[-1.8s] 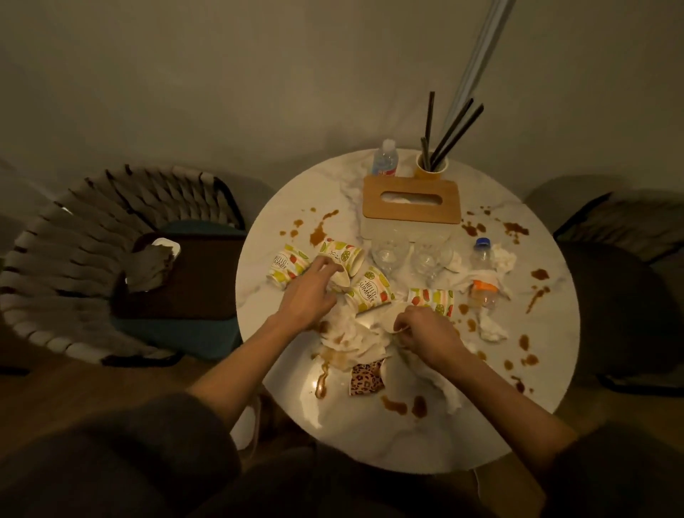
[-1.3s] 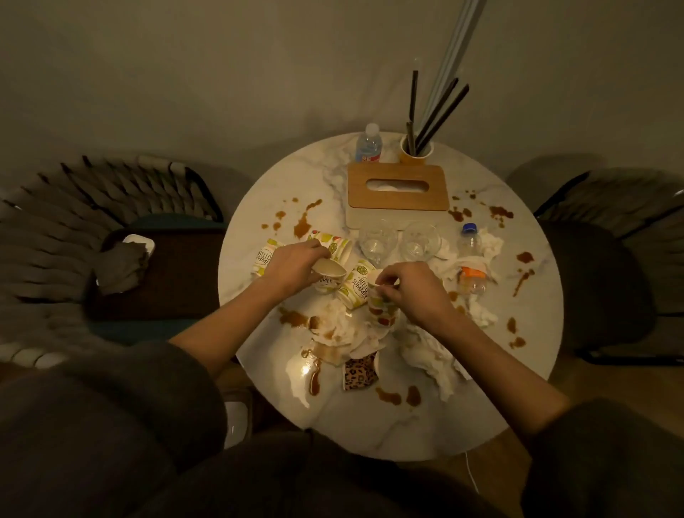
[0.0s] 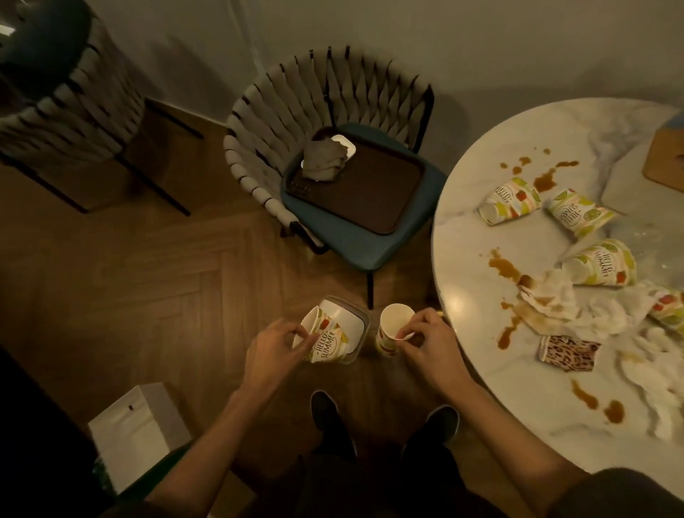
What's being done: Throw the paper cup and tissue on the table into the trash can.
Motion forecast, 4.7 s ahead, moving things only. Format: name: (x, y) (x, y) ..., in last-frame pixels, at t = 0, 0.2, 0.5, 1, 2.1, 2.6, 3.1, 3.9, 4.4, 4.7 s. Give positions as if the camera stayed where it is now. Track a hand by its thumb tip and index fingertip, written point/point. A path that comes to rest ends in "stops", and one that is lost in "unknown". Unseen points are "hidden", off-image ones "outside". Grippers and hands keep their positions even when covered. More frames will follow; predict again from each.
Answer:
Hello Summer paper cup: (324, 336) (311, 315) (320, 310) (328, 314) (347, 326) hidden hidden hidden hidden hidden
Hello Summer paper cup: (393, 328) (373, 339) (357, 329) (350, 324) hidden hidden hidden hidden hidden hidden
Hello Summer paper cup: (510, 201) (510, 201) (510, 201) (510, 201) (510, 201) (510, 201) (510, 201) (510, 201) (513, 201) (534, 206)
white trash can swing lid: (346, 326) (346, 326) (346, 326) (325, 313) (328, 322) (337, 330) stops
left hand: (318, 335)/(308, 338) (304, 324)/(299, 318) (313, 322)/(309, 312) (324, 325)/(319, 317) (333, 334)/(336, 332) (336, 322)/(340, 321) (388, 272)/(391, 277) (559, 233)/(559, 226) (512, 227)/(494, 185) (535, 230)/(520, 196)
right hand: (399, 345)/(399, 336) (379, 349)/(377, 342) (364, 338)/(363, 334) (349, 347)/(348, 338) (345, 327)/(356, 326) (352, 321)/(349, 321) (403, 285)/(398, 289) (650, 292)/(645, 298) (622, 260)/(612, 263) (624, 244)/(612, 247)

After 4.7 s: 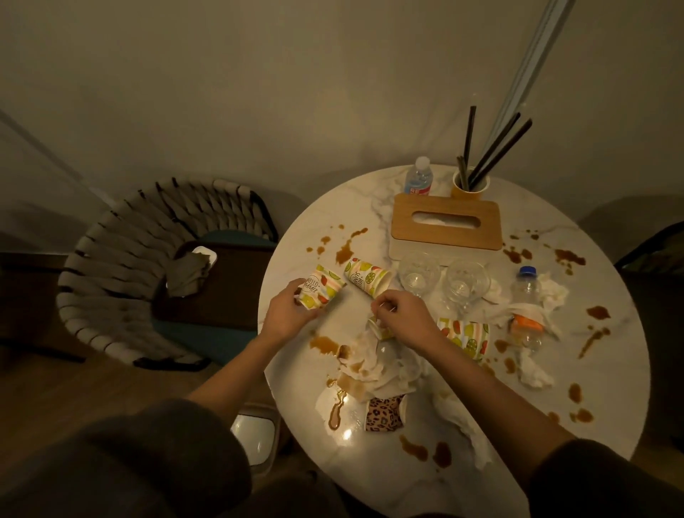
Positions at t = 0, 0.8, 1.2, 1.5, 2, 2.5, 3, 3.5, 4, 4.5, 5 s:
Hello Summer paper cup: (320, 287) (218, 426) (240, 438) (260, 438) (260, 436) hidden hidden hidden hidden hidden hidden
Hello Summer paper cup: (368, 278) (368, 278) (368, 278) (368, 278) (368, 278) (368, 278) (368, 278) (368, 278) (376, 280) (343, 284) (243, 317)
Hello Summer paper cup: (379, 324) (379, 324) (379, 324) (379, 324) (379, 324) (379, 324) (379, 324) (379, 324) (379, 324) (376, 323) (284, 307)
white trash can swing lid: (253, 439) (253, 439) (253, 439) (253, 439) (232, 431) (245, 437) stops
left hand: (323, 310)/(307, 282) (211, 462)/(200, 419) (195, 464)/(199, 440) (217, 458)/(224, 444) (233, 455)/(236, 439) (233, 455)/(239, 441) (208, 406)/(214, 404) (292, 333)/(301, 332) (369, 291)/(382, 262) (351, 294)/(343, 263) (233, 320)/(235, 298)
right hand: (376, 307)/(372, 310) (210, 435)/(230, 411) (225, 448)/(247, 412) (246, 448)/(267, 421) (251, 443)/(269, 418) (248, 450)/(253, 444) (221, 402)/(217, 406) (320, 329)/(316, 330) (386, 319)/(386, 307) (388, 328)/(369, 303) (281, 322)/(280, 288)

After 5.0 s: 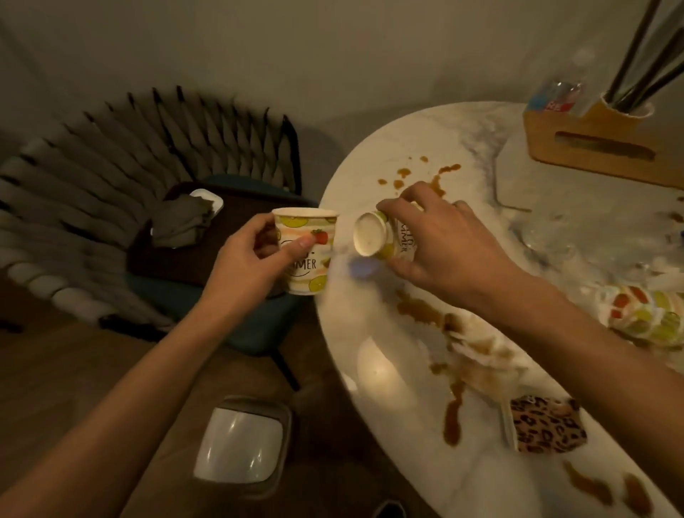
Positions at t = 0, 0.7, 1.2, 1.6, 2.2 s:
Hello Summer paper cup: (305, 250) (187, 423) (218, 437) (243, 448) (239, 436)
Hello Summer paper cup: (385, 235) (253, 453) (261, 439) hidden hidden
white trash can swing lid: (240, 445) (240, 445) (214, 473) (212, 437) (215, 437)
left hand: (307, 241)/(297, 214) (182, 424)/(173, 395) (217, 442)/(205, 417) (243, 452)/(235, 428) (228, 458)/(234, 450)
right hand: (377, 259)/(376, 205) (242, 454)/(257, 424) (250, 453)/(267, 425) (259, 436)/(259, 431) (252, 454)/(266, 446)

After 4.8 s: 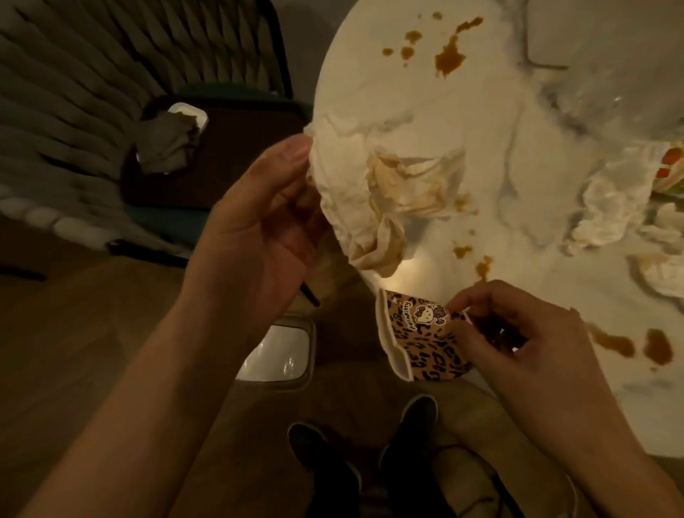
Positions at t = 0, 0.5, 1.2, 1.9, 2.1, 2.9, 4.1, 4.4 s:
leopard-print paper cup: (423, 336) (303, 370) (295, 355) hidden hidden hidden hidden hidden
stained crumpled tissue: (374, 198) (174, 313) (242, 351) (274, 350) (288, 363) (285, 350) hidden hidden
large crumpled white tissue: (665, 272) (665, 272) (665, 272) (665, 272) (665, 272) (665, 272) (665, 272) (642, 280)
white trash can swing lid: (276, 354) (276, 354) (276, 354) (276, 354) (276, 354) (247, 355) (299, 364) (299, 364)
left hand: (307, 162)/(333, 149) (85, 304)/(101, 301) (206, 344)/(220, 337) (254, 346)/(253, 342) (275, 352)/(273, 346) (247, 356)/(226, 335) (565, 225)/(596, 191) (606, 249)/(627, 173)
right hand: (451, 327)/(450, 321) (308, 360)/(313, 344) (297, 345)/(305, 343) (275, 340)/(273, 341) (275, 359)/(281, 342) (282, 349)/(288, 342) (669, 254)/(656, 245) outside

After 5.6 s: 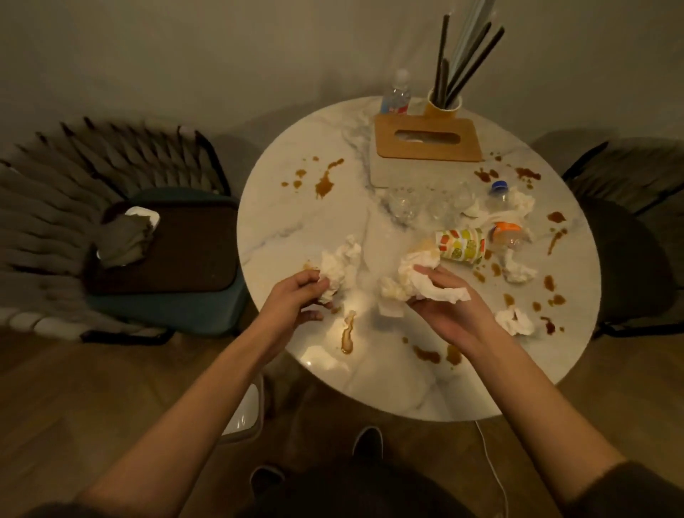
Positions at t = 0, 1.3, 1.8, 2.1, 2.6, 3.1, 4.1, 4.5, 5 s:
crumpled white tissue: (339, 269) (212, 411) (224, 408) (229, 410) (232, 424) (246, 413) (229, 406) hidden hidden
large crumpled white tissue: (423, 280) (217, 395) (213, 395) (213, 395) (213, 395) (213, 395) (213, 395) hidden hidden
white trash can swing lid: (244, 410) (200, 405) (202, 407) (202, 407) (202, 407) (202, 407) (210, 411) (233, 411) (233, 411)
left hand: (328, 283)/(333, 281) (208, 423)/(209, 422) (222, 417)/(222, 416) (225, 419)/(225, 418) (233, 434)/(235, 426) (215, 417)/(217, 418) (189, 419)/(172, 404) (162, 376)/(171, 371) (290, 325)/(302, 326)
right hand: (417, 270)/(416, 264) (237, 402)/(242, 399) (244, 399)/(245, 399) (235, 399)/(238, 395) (231, 426)/(226, 418) (247, 414)/(244, 410) (237, 407)/(235, 398) (193, 369)/(187, 370) (359, 342)/(349, 345)

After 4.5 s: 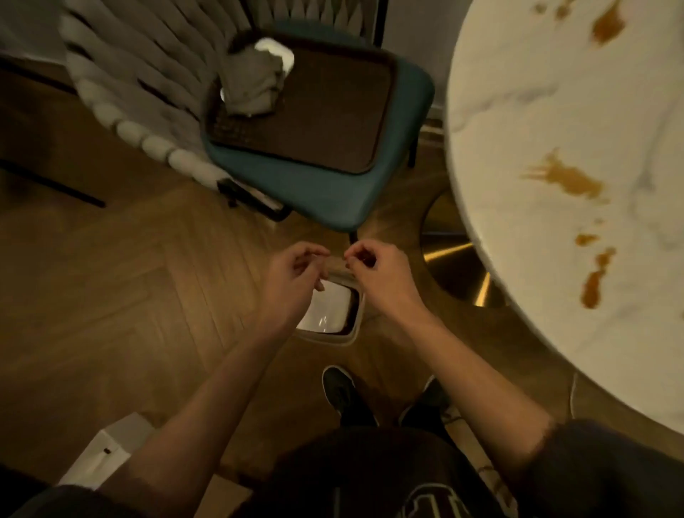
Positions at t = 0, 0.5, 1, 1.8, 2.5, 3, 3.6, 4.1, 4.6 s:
small crumpled white tissue: hidden outside outside outside (323, 293) (328, 313) (337, 303) hidden hidden
crumpled white tissue wad: hidden outside outside outside (362, 314) (340, 295) hidden hidden hidden
left hand: (317, 258)/(329, 254) (631, 242)/(655, 251) outside (664, 234)/(662, 224) (320, 290)/(323, 287) (330, 312)/(333, 307) (332, 309)/(336, 292) (331, 310)/(339, 301) (370, 250)/(379, 253)
right hand: (349, 259)/(342, 258) outside outside outside (362, 314)/(366, 313) (345, 307)/(343, 299) (347, 310)/(351, 305) (346, 313)/(342, 313) (393, 274)/(387, 277)

